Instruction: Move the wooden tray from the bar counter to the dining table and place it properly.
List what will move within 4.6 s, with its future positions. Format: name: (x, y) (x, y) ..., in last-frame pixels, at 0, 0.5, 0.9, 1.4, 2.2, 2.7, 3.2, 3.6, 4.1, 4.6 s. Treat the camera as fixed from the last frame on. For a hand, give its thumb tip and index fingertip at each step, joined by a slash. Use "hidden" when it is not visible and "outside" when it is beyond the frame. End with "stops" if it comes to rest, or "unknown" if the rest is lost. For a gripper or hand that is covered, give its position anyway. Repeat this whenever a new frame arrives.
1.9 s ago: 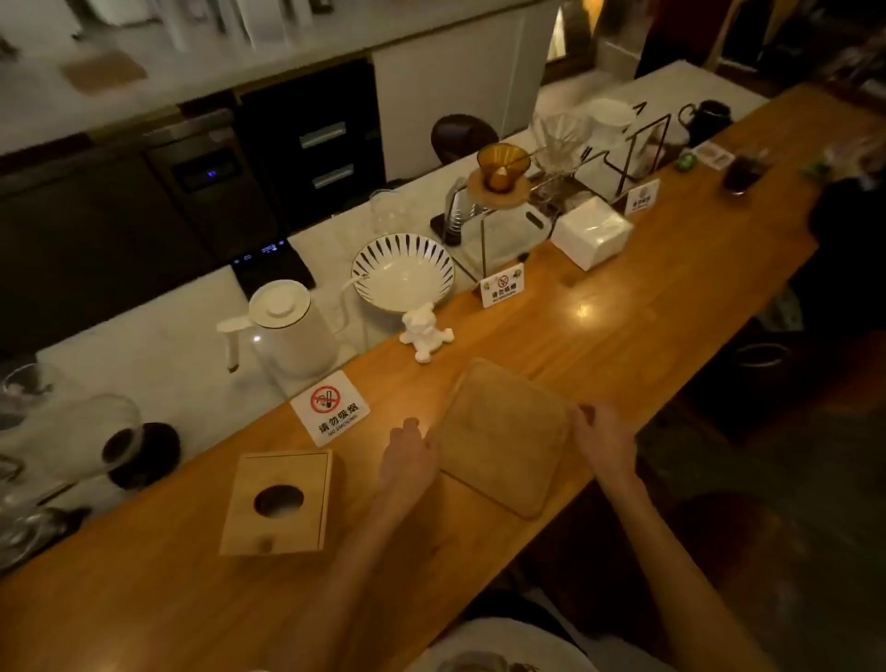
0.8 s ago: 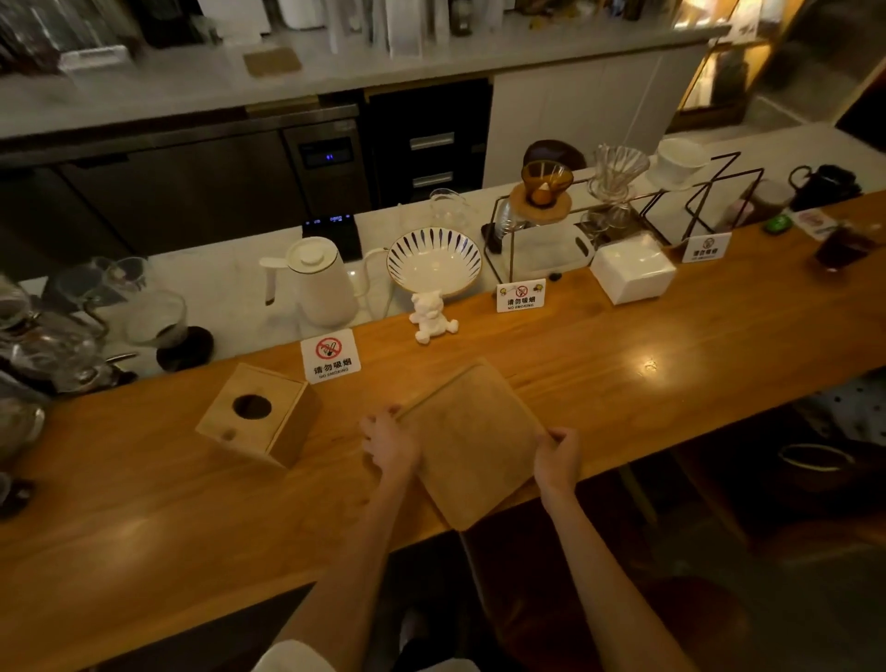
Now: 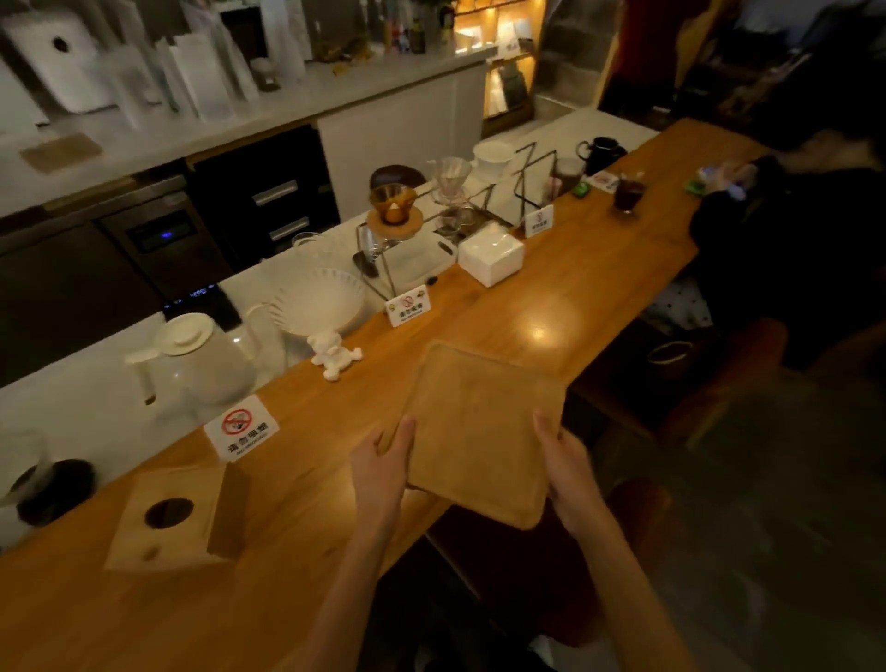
square wooden tray: (482, 432) (766, 473) outside outside outside outside outside outside (808, 74) (736, 78)
left hand: (413, 409)/(410, 426) (716, 419)/(696, 423) outside outside outside outside outside outside/(881, 95) (809, 73)/(799, 81) (754, 78)/(746, 87)
right hand: (536, 406)/(530, 409) (874, 447)/(843, 449) outside outside outside outside outside outside (810, 59)/(791, 65) (725, 65)/(711, 71)

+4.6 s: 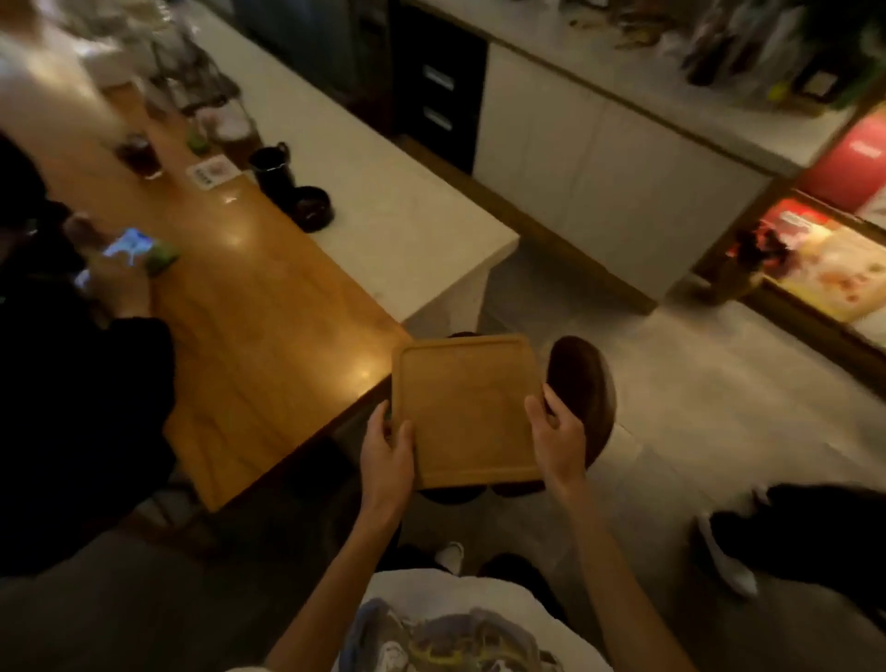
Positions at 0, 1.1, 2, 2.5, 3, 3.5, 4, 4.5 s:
square wooden tray: (469, 410) (281, 392) (266, 393) (259, 396) stops
left hand: (410, 417)/(383, 392) (251, 431)/(219, 434) (271, 467)/(247, 447) (269, 481)/(240, 452) stops
right hand: (530, 395)/(538, 380) (333, 374)/(336, 342) (361, 408)/(336, 383) (357, 412)/(333, 386) (353, 410)/(333, 387) (356, 417)/(335, 390) (356, 417)/(335, 391) (347, 417)/(331, 387)

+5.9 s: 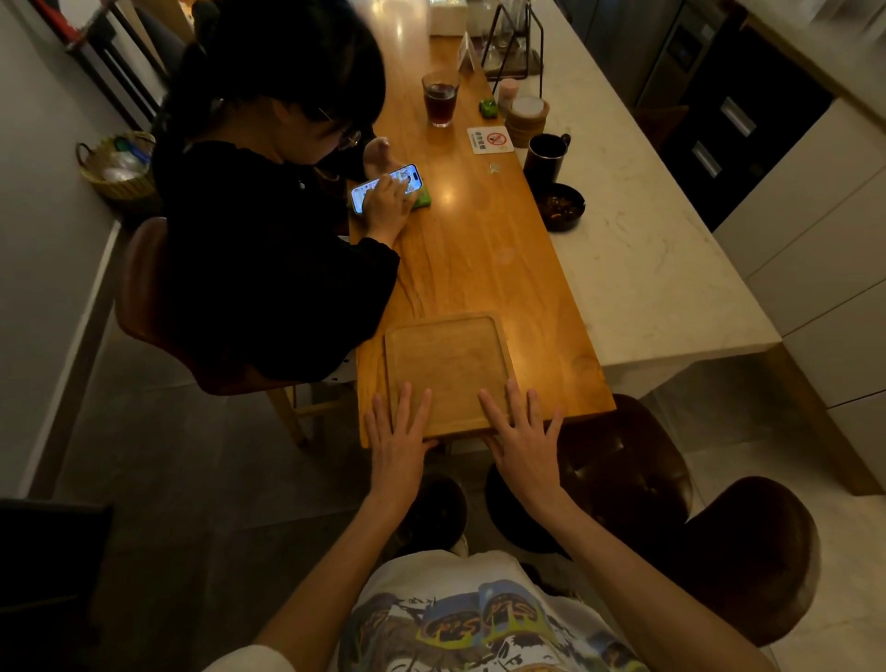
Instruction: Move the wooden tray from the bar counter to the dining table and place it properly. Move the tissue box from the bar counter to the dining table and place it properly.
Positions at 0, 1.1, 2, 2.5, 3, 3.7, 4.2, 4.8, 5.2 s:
left hand: (431, 450)/(422, 394) (215, 530)/(220, 525) outside outside outside outside outside outside outside
right hand: (483, 441)/(490, 392) (293, 492)/(295, 506) outside outside outside/(37, 22) outside outside outside outside

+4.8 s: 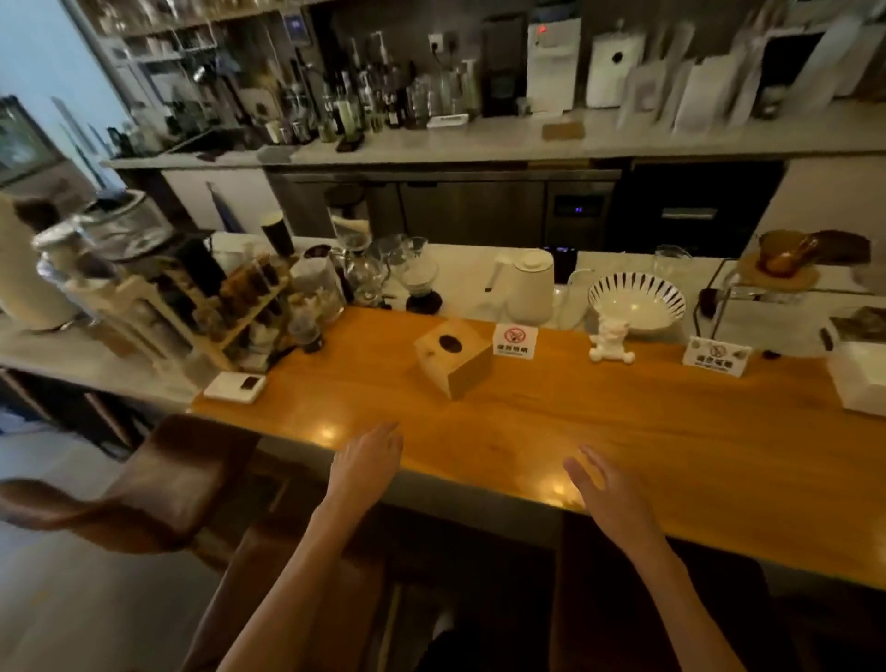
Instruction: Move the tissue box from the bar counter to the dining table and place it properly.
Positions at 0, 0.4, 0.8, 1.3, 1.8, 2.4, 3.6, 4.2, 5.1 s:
wooden tissue box: (453, 356) (453, 356) (453, 355) (461, 360) (538, 422) outside hidden hidden hidden
left hand: (401, 431)/(398, 420) (418, 338)/(423, 347) (415, 333)/(414, 333) (426, 342)/(433, 350) (507, 387)/(511, 385) outside unknown
right hand: (567, 457)/(577, 443) (509, 362)/(526, 360) (474, 331)/(487, 344) (480, 341)/(483, 347) (565, 413)/(578, 422) outside unknown

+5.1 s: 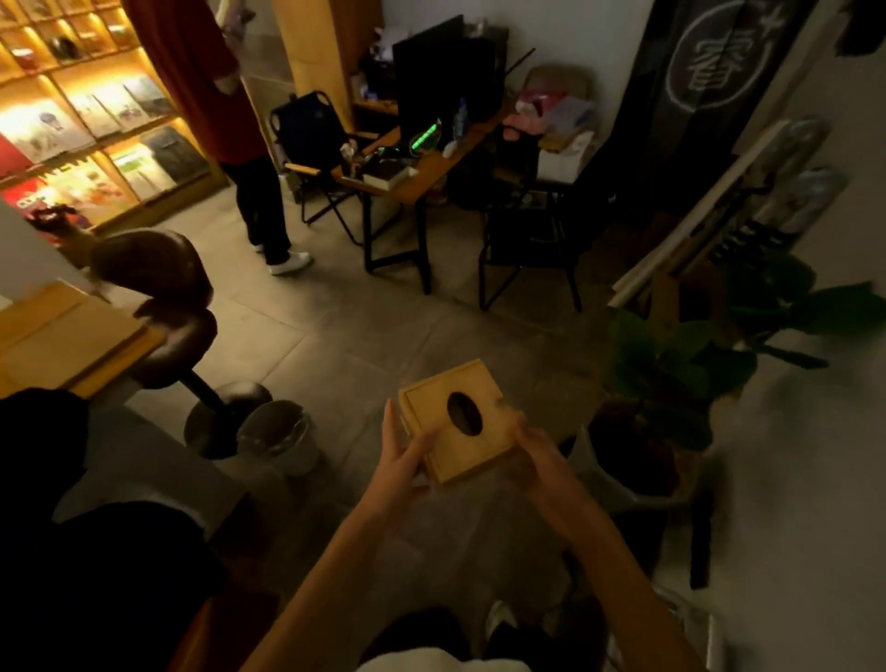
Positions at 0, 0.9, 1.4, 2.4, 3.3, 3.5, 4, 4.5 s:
wooden tissue box: (462, 420) (314, 178) (230, 144) (42, 152) outside outside (2, 258) (11, 268)
left hand: (438, 422)/(394, 393) (307, 188)/(277, 199) (214, 143)/(214, 167) (60, 143)/(34, 178) outside (6, 261)/outside (26, 263)/outside (82, 278)/(8, 274)
right hand: (511, 415)/(503, 421) (343, 177)/(341, 199) (234, 138)/(237, 158) (53, 161)/(52, 182) outside outside (13, 251)/(10, 285) (53, 272)/(5, 279)

